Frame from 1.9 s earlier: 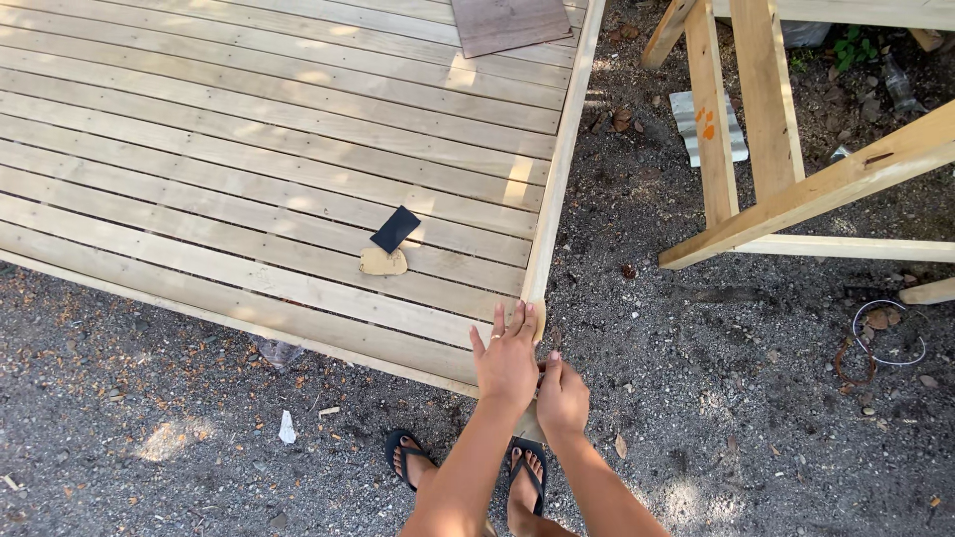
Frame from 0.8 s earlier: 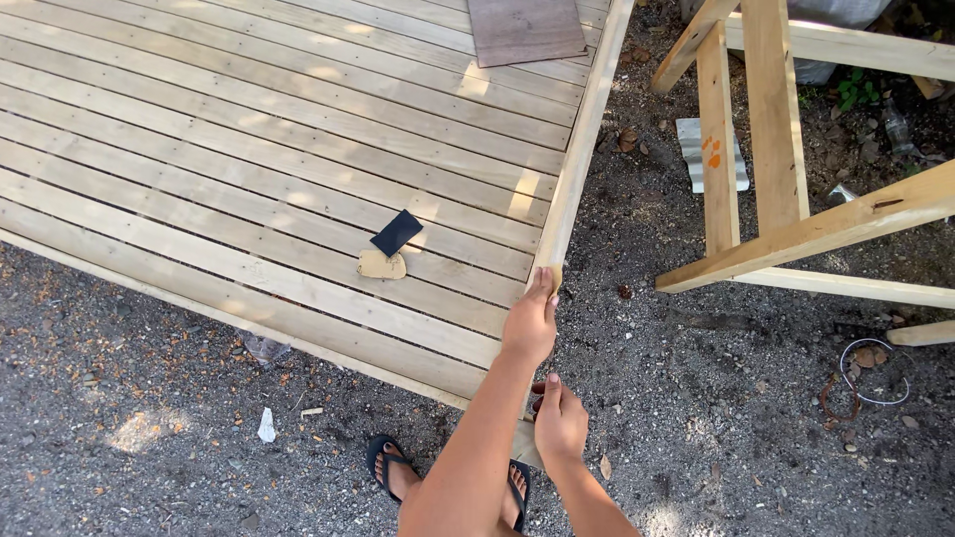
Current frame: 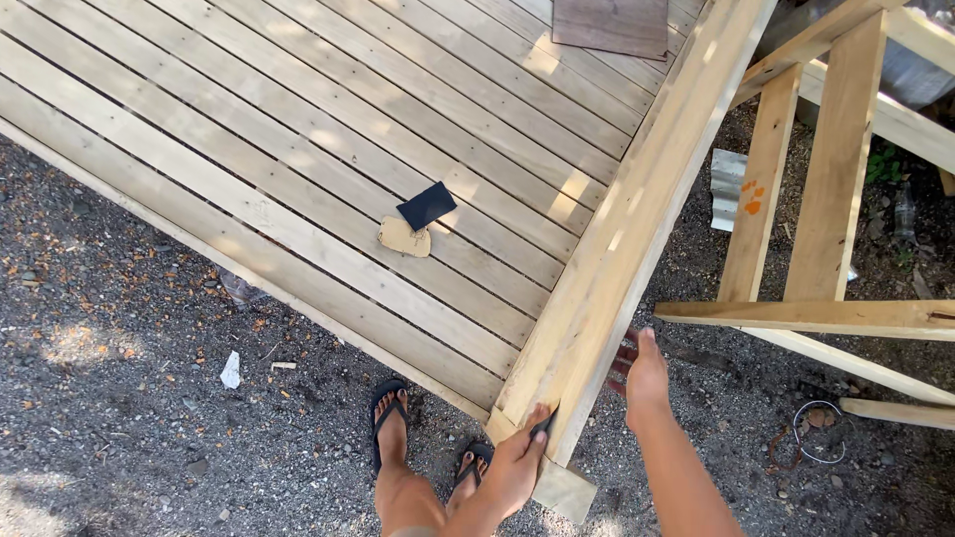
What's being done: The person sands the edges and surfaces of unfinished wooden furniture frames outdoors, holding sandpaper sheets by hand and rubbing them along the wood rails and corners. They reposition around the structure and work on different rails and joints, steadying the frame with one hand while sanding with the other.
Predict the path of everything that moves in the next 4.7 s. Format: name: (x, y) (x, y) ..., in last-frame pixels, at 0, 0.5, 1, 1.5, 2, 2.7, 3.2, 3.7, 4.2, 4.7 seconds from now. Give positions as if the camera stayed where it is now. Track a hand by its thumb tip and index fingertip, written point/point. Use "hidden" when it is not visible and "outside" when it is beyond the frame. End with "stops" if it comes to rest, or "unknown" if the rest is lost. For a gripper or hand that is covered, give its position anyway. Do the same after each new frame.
black sandpaper sheet with tan backing: (543, 422) (580, 371) (595, 334) (589, 347) (588, 347) (599, 333) (580, 364) (580, 368) (569, 403) (566, 394)
left hand: (553, 421)/(556, 391) (583, 374)/(585, 344) (599, 339)/(601, 310) (592, 358)/(592, 328) (593, 342)/(589, 321) (604, 340)/(605, 313) (582, 375)/(584, 347) (579, 377)/(580, 348) (578, 405)/(581, 373) (576, 392)/(584, 364)
right hand: (645, 331)/(619, 334) (663, 294)/(641, 296) (658, 313)/(638, 318) (649, 317)/(629, 322) (647, 320)/(630, 325) (646, 317)/(626, 320) (645, 321)/(626, 327) (644, 322)/(626, 330) (643, 327)/(623, 335) (643, 315)/(624, 323)

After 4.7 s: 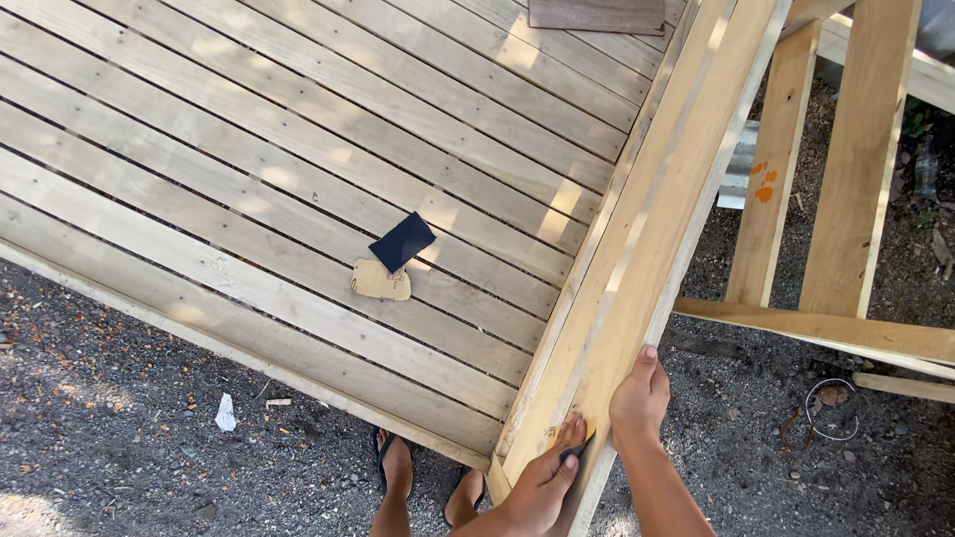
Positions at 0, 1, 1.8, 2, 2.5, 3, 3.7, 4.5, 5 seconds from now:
black sandpaper sheet with tan backing: (575, 446) (597, 401) (610, 336) (544, 480) (555, 412) (523, 418) (494, 420) (530, 445) (528, 493)
left hand: (586, 446)/(592, 409) (602, 416)/(607, 386) (616, 350)/(609, 362) (559, 498)/(563, 462) (560, 406)/(559, 435) (506, 403)/(527, 416) (483, 425)/(479, 400) (543, 443)/(542, 412) (532, 504)/(536, 477)
right hand: (654, 348)/(633, 349) (658, 404)/(628, 390) (664, 397)/(633, 383) (648, 406)/(619, 391) (683, 397)/(654, 385) (589, 359)/(630, 333) (601, 370)/(635, 338) (614, 387)/(649, 357) (615, 388)/(645, 357)

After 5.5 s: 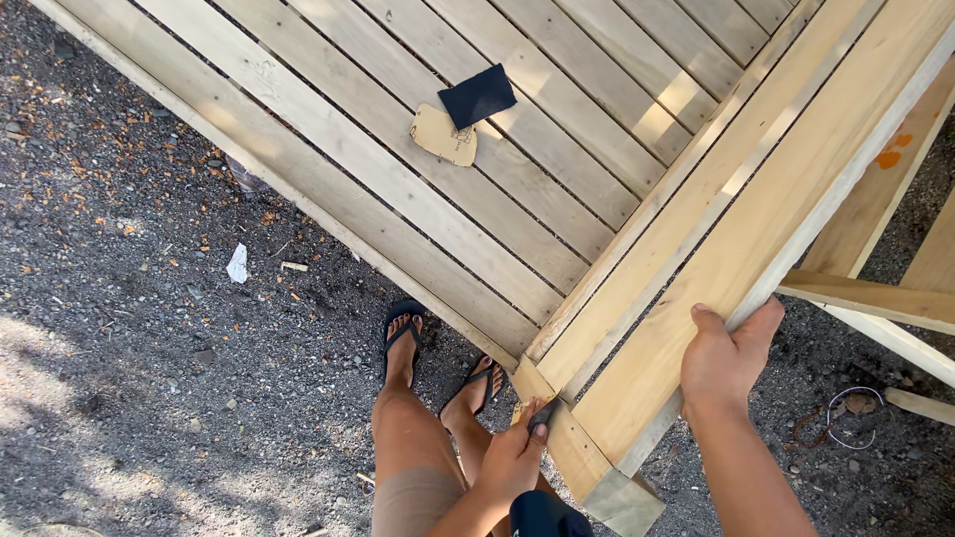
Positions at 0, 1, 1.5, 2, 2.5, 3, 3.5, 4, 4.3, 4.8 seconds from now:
black sandpaper sheet with tan backing: (540, 413) (566, 446) (562, 456) (563, 435) (557, 423) (561, 385) (576, 363) (597, 322) (633, 279) (650, 276)
left hand: (545, 410)/(544, 388) (568, 451)/(568, 418) (561, 462)/(564, 437) (561, 431)/(565, 428) (556, 431)/(557, 420) (576, 384)/(576, 355) (586, 365)/(580, 331) (598, 333)/(593, 315) (638, 283)/(637, 265) (656, 286)/(652, 262)
right hand: (699, 310)/(745, 283) (705, 306)/(749, 277) (703, 305)/(754, 275) (706, 309)/(757, 276) (713, 298)/(757, 281) (739, 290)/(755, 282) (765, 260)/(789, 257) (803, 206)/(823, 216) (801, 217)/(824, 225) (797, 219)/(830, 222)

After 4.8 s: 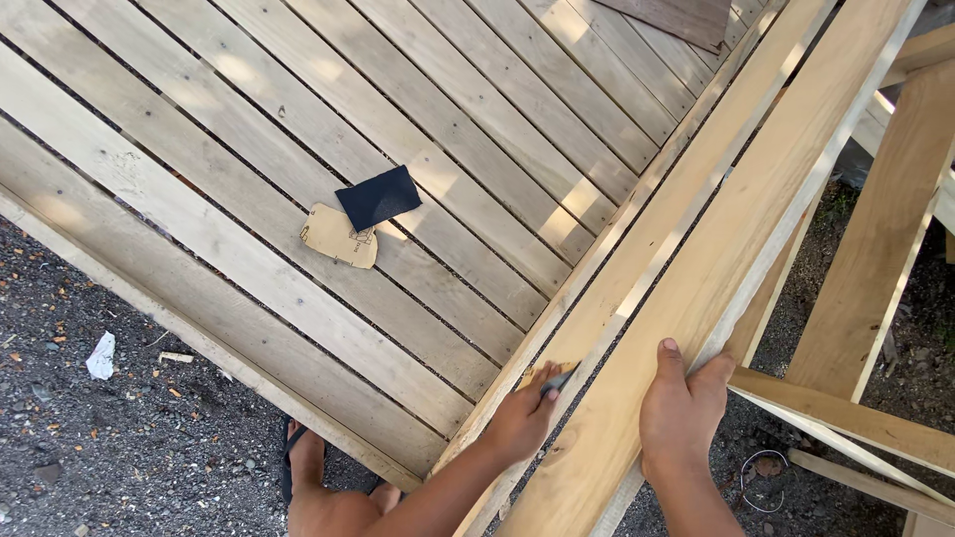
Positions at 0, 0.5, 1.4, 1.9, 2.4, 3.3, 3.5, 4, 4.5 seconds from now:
black sandpaper sheet with tan backing: (552, 377) (557, 372) (474, 489) (460, 501) (455, 481) (553, 375) (467, 478) (491, 449) (571, 339)
left hand: (556, 390)/(555, 361) (563, 375)/(567, 351) (488, 491)/(495, 457) (476, 504)/(481, 468) (471, 478)/(477, 453) (552, 390)/(549, 362) (481, 478)/(487, 449) (502, 454)/(510, 436) (583, 346)/(580, 338)
right hand: (669, 345)/(699, 343) (665, 348)/(684, 350) (657, 345)/(680, 349) (657, 345)/(677, 351) (662, 342)/(696, 343) (669, 341)/(690, 344) (663, 339)/(683, 347) (660, 342)/(679, 351) (642, 331)/(660, 339)

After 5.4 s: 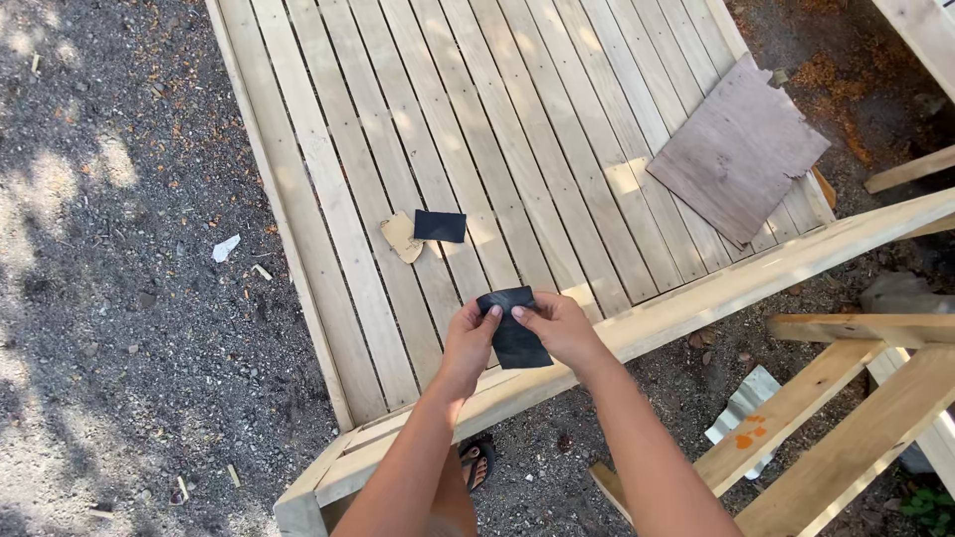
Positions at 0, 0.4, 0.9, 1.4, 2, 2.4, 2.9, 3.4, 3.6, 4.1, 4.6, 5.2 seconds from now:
black sandpaper sheet with tan backing: (515, 327) (520, 340) (549, 357) (545, 347) (524, 348) (518, 361) (519, 371) (519, 377) (554, 360) (572, 348) (523, 364) (515, 357)
left hand: (503, 302)/(513, 301) (468, 328)/(465, 325) (466, 356)/(462, 350) (449, 336)/(440, 330) (449, 335)/(441, 334) (459, 336)/(449, 335) (474, 343)/(461, 334) (490, 342)/(469, 312) (481, 354)/(459, 328) (477, 349)/(456, 326) (470, 348)/(451, 332) (445, 350)/(425, 326)
right hand: (513, 309)/(509, 307) (527, 341)/(524, 343) (547, 362)/(561, 366) (537, 353)/(550, 355) (512, 355)/(531, 356) (506, 367)/(496, 375) (524, 370)/(513, 376) (522, 378)/(512, 384) (559, 358)/(548, 368) (574, 351)/(568, 358) (518, 366)/(536, 377) (512, 361)/(516, 367)

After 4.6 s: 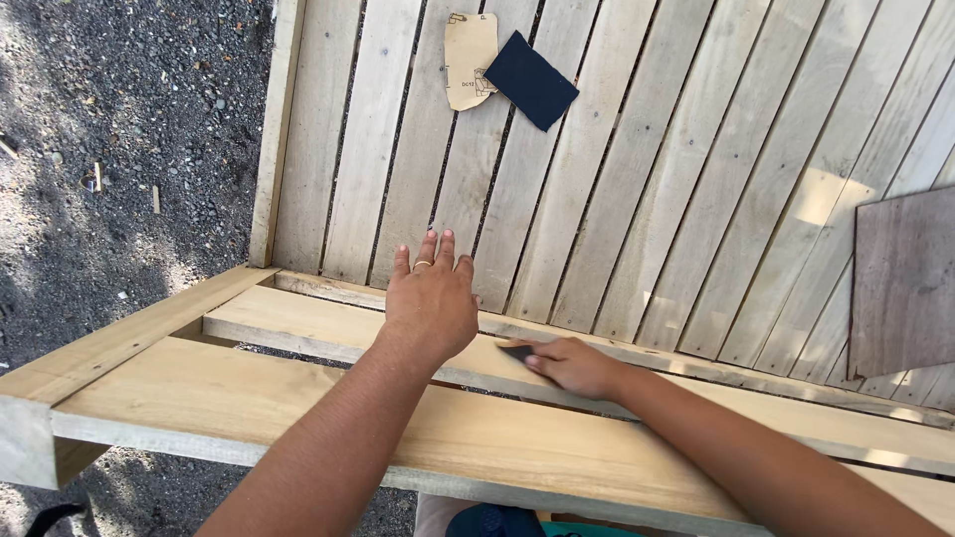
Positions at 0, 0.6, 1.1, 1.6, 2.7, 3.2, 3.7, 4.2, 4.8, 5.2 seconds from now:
black sandpaper sheet with tan backing: (516, 352) (514, 340) (490, 347) (466, 355) (551, 370) (586, 370) (620, 371) (819, 422) (816, 422) (783, 418)
left hand: (468, 299)/(461, 258) (437, 279)/(434, 229) (443, 271)/(437, 222) (443, 270)/(437, 220) (428, 276)/(421, 231) (431, 293)/(428, 240) (490, 288)/(494, 237) (664, 318)/(652, 274) (623, 286)/(609, 250) (614, 285)/(602, 252)
right hand: (509, 356)/(521, 373) (506, 346)/(506, 346) (401, 333)/(392, 329) (493, 369)/(481, 360) (566, 380)/(541, 367) (411, 349)/(408, 341) (618, 377)/(601, 368) (813, 424)/(808, 423) (814, 426)/(782, 411) (792, 426)/(749, 411)

